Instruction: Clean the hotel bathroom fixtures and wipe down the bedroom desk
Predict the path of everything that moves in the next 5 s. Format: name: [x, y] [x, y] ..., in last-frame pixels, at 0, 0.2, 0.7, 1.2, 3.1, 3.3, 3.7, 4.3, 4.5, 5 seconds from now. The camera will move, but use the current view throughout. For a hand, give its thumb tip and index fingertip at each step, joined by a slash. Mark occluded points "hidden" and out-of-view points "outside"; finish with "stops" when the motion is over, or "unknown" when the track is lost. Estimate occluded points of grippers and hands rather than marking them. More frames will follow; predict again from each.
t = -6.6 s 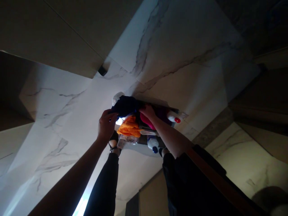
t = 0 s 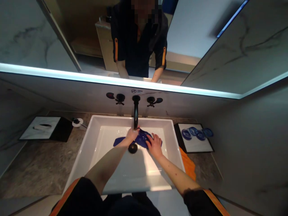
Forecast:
dark blue cloth: [140, 139] [134, 138] [132, 135] [127, 137] [128, 141] [128, 138] [140, 140] [122, 141] [123, 143] [130, 143]
left hand: [138, 129]/[140, 129] [125, 128]/[127, 129] [105, 144]/[105, 138] [122, 134]/[120, 128] [125, 132]/[128, 136] [123, 135]/[122, 137] [140, 136]/[140, 134] [119, 134]/[119, 130] [134, 134]/[135, 132] [132, 133]/[133, 135]
right hand: [148, 141]/[147, 135] [130, 145]/[129, 138] [135, 140]/[131, 135] [128, 136]/[128, 131] [129, 129]/[129, 132] [135, 129]/[134, 131] [142, 133]/[141, 133] [127, 132]/[128, 130] [132, 133]/[133, 134] [138, 139]/[137, 135]

